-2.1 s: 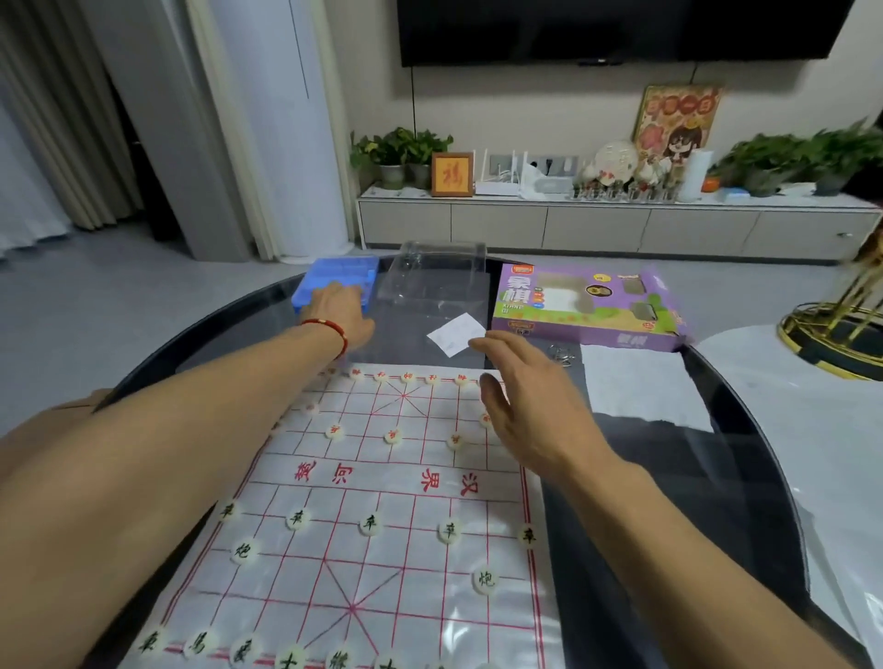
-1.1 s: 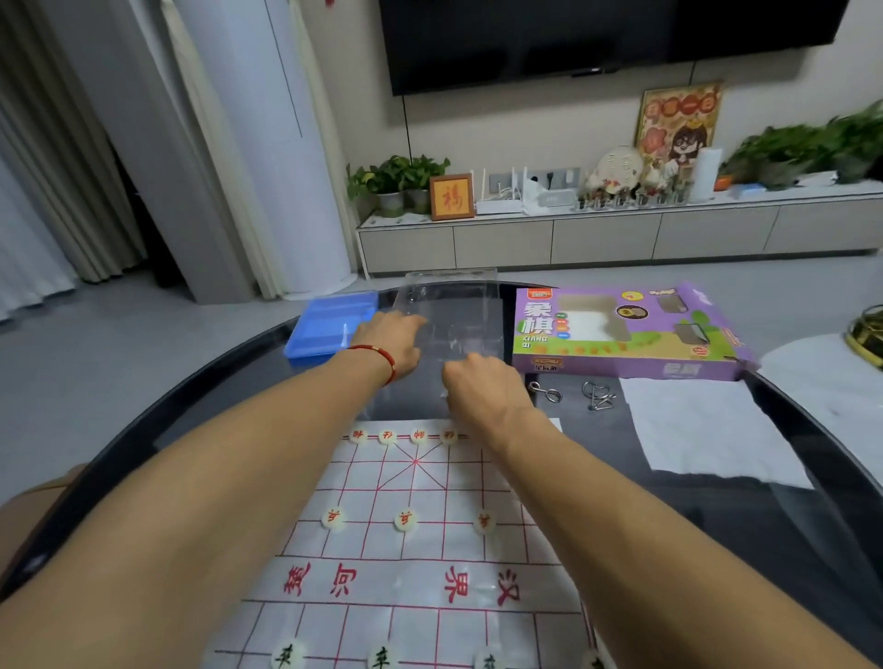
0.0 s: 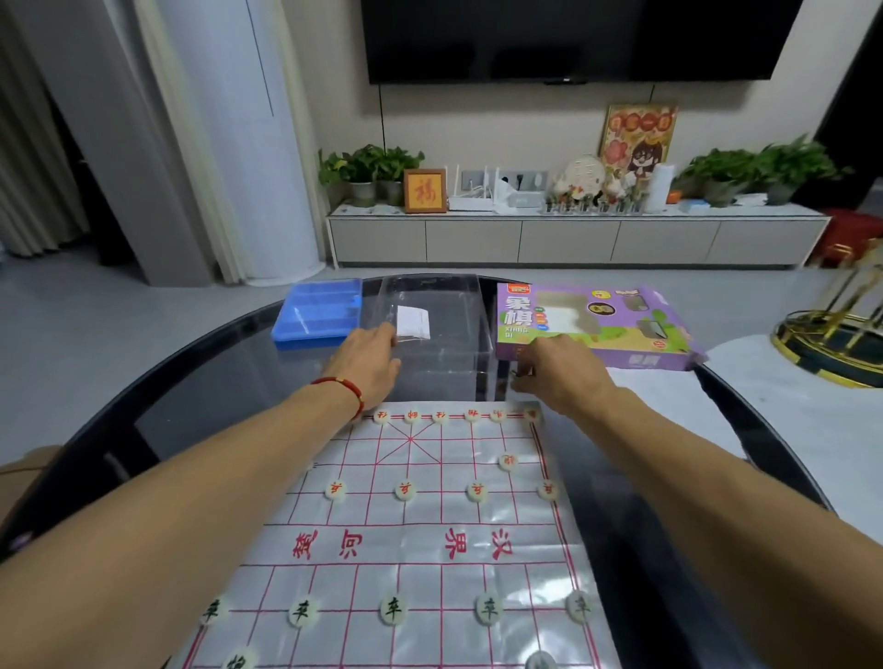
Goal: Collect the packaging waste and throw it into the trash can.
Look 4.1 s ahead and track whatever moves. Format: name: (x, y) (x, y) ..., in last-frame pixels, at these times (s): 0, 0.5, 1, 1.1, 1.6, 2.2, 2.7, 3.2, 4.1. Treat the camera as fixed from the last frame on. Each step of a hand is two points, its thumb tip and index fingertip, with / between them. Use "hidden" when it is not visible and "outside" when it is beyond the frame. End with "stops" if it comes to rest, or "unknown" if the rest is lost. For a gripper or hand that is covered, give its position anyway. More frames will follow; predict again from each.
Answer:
blue plastic case: (319, 310) (319, 310) (319, 310) (319, 310) (319, 310) (322, 303) (323, 306) (305, 301) (706, 413)
clear plastic tray: (436, 324) (432, 320) (436, 323) (437, 321) (432, 314) (433, 321) (432, 320) (446, 312) (782, 556)
small white paper slip: (413, 323) (413, 323) (413, 323) (413, 323) (413, 323) (413, 323) (417, 323) (423, 315) (733, 560)
metal ring puzzle: (523, 371) hidden hidden hidden hidden (408, 351) (408, 351) (415, 354) (737, 645)
metal ring puzzle: hidden hidden hidden hidden (406, 336) hidden hidden (461, 351) outside
left hand: (398, 356)/(394, 343) (400, 367)/(395, 343) (392, 361)/(396, 329) (391, 359)/(395, 328) (377, 367)/(392, 328) (343, 327)/(327, 316) (366, 330)/(296, 304) (346, 316)/(269, 310) (792, 490)/(628, 407)
right hand: (518, 381)/(527, 370) (469, 334)/(473, 340) (552, 377)/(557, 366) (555, 372)/(549, 367) (421, 326)/(407, 324) (456, 330)/(444, 327) (447, 364)/(441, 341) (454, 370)/(438, 323) outside/(755, 569)

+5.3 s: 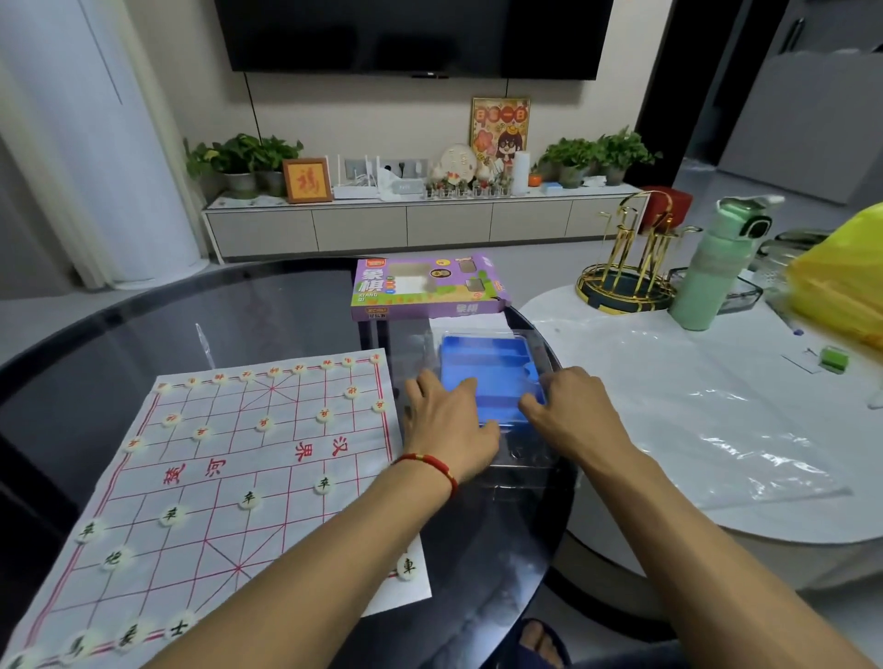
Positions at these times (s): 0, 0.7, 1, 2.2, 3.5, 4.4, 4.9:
blue plastic case: (490, 377) (502, 367) (503, 358) (487, 297) (602, 269) (413, 299) (409, 303)
clear plastic tray: (486, 403) (504, 395) (504, 384) (492, 320) (602, 293) (439, 311) (436, 313)
metal ring puzzle: hidden (486, 444) (487, 436) (513, 356) (602, 328) hidden hidden
purple chess box: (428, 284) (428, 284) (428, 284) (428, 284) (394, 271) (333, 268) (340, 274)
left hand: (494, 412)/(473, 375) (467, 370)/(448, 371) (472, 363)/(469, 364) (469, 323)/(459, 315) (465, 254)/(455, 264) (304, 270)/(305, 291) (308, 286)/(307, 288)
right hand: (527, 393)/(541, 405) (541, 381)/(568, 364) (546, 371)/(573, 349) (543, 304)/(525, 316) (624, 295)/(623, 294) (505, 288)/(491, 295) (503, 289)/(493, 294)

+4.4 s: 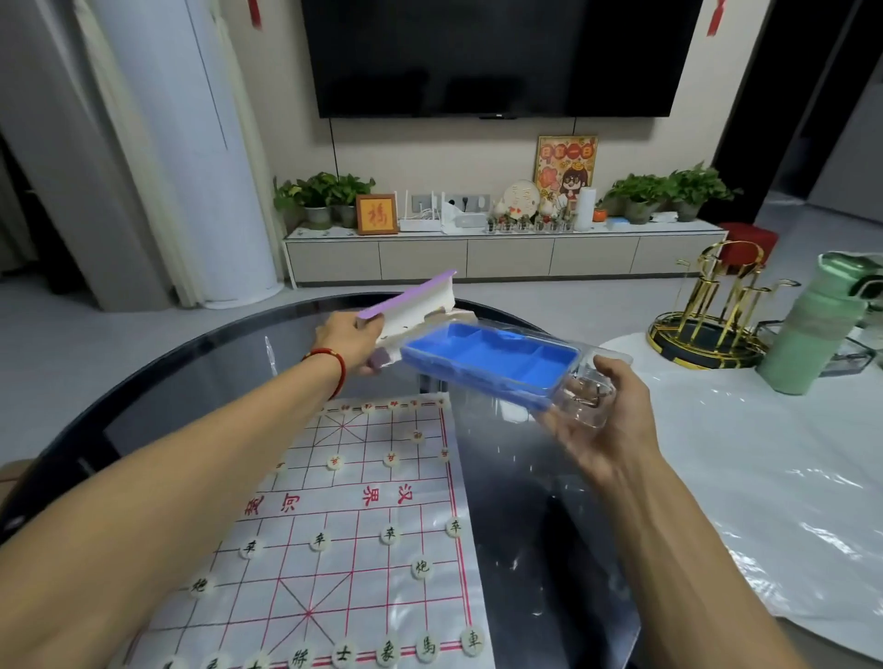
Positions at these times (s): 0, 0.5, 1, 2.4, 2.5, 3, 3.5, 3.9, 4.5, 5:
blue plastic case: (490, 360) (487, 363) (500, 360) (489, 353) (484, 349) (481, 317) (486, 272) (519, 290) (562, 343) (590, 381)
clear plastic tray: (513, 370) (510, 372) (519, 368) (513, 363) (508, 361) (505, 329) (528, 329) (548, 353) (575, 391) (594, 383)
purple chess box: (407, 314) (412, 320) (425, 329) (439, 325) (446, 322) (467, 290) (517, 298) (575, 325) (640, 411) (686, 426)
left hand: (380, 316)/(380, 335) (382, 330)/(382, 332) (387, 358)/(394, 335) (395, 342)/(387, 336) (399, 336)/(391, 333) (411, 325)/(404, 322) (439, 337)/(429, 332) (448, 338)/(441, 335) (495, 382)/(469, 372) (468, 359)/(485, 342)
right hand: (584, 351)/(568, 356) (581, 352)/(570, 356) (589, 354)/(566, 349) (548, 344)/(528, 354) (540, 341)/(519, 352) (546, 306)/(508, 301) (548, 318)/(565, 312) (582, 336)/(613, 319) (636, 370)/(658, 367) (676, 370)/(675, 353)

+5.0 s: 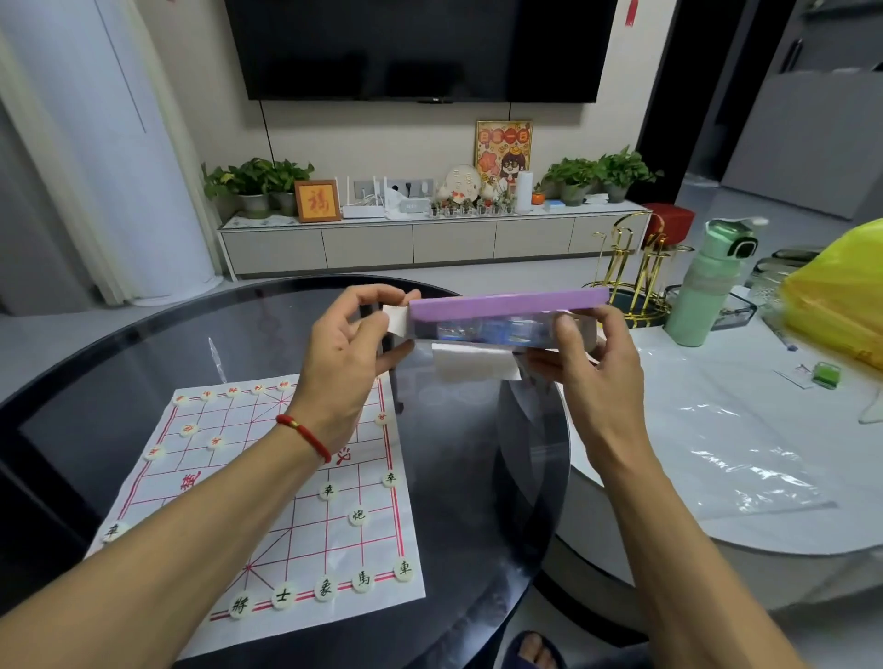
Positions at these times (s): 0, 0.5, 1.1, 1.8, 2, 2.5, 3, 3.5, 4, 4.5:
blue plastic case: (497, 330) (491, 328) hidden hidden hidden hidden hidden hidden (179, 305) (65, 378)
purple chess box: (504, 314) (497, 310) (498, 320) (511, 321) (510, 322) (504, 318) (493, 317) (397, 314) (177, 331) (65, 403)
left hand: (387, 317)/(402, 300) (412, 330)/(398, 297) (398, 312)/(420, 280) (420, 328)/(430, 290) (419, 331)/(429, 297) (417, 327)/(418, 288) (412, 328)/(410, 296) (302, 346)/(290, 309) (24, 397)/(6, 357) outside
right hand: (566, 314)/(567, 301) (582, 317)/(555, 294) (576, 320)/(573, 286) (588, 334)/(591, 278) (585, 337)/(589, 279) (580, 315)/(598, 271) (557, 328)/(574, 303) (446, 336)/(464, 306) (192, 386)/(213, 362) (86, 444)/(86, 417)

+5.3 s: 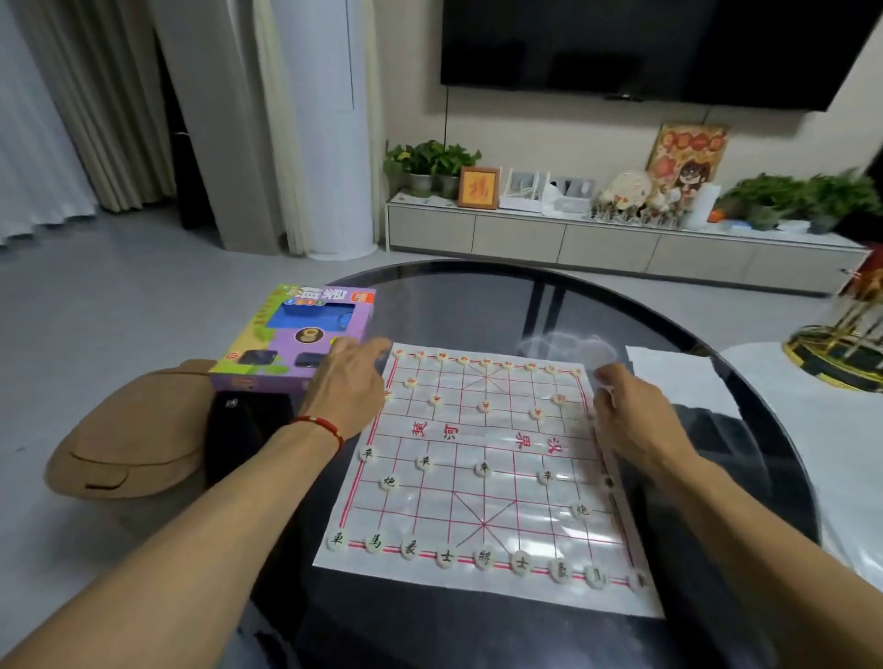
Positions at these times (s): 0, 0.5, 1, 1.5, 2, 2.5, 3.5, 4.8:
chessboard sheet with pieces: (486, 436) (486, 436) (506, 418) (518, 407) (540, 452) stops
white plastic bag: (844, 462) (844, 462) (844, 462) (844, 462) (844, 462) outside (852, 357) (668, 294)
left hand: (368, 369)/(387, 348) (376, 371)/(389, 364) (397, 359)/(403, 362) (405, 357)/(410, 354) (532, 414)/(549, 399) (746, 464)/(777, 461) (648, 275)/(699, 252) (578, 261)/(575, 253)
right hand: (602, 388)/(598, 379) (600, 395)/(588, 384) (606, 388)/(598, 369) (623, 381)/(613, 365) (830, 476)/(843, 462) outside (832, 338)/(837, 320) (810, 179)/(774, 187)

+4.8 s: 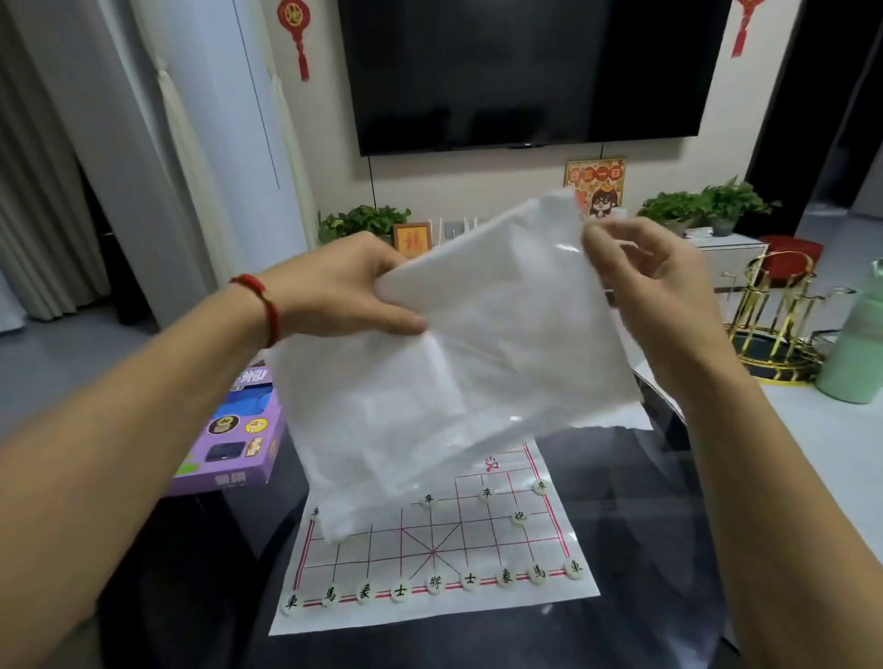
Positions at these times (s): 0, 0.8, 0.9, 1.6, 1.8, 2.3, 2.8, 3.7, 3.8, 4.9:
white plastic bag: (455, 359) (385, 409) (381, 399) (391, 447) (391, 463) (369, 428) (368, 435) (386, 437) (387, 432) (395, 431)
left hand: (426, 324)/(422, 317) (333, 402)/(346, 379) (330, 409)/(339, 374) (314, 423)/(333, 415) (311, 400)/(321, 422) (345, 430)/(360, 417) (353, 429)/(354, 415) (362, 441)/(377, 429) (361, 437)/(364, 414) (403, 396)/(401, 401)
right hand: (590, 230)/(577, 235) (454, 385)/(445, 366) (455, 385)/(440, 356) (470, 398)/(459, 399) (476, 403)/(471, 413) (473, 341)/(411, 404) (410, 421)/(411, 403) (457, 404)/(427, 392) (448, 373)/(432, 387) (406, 370)/(417, 409)

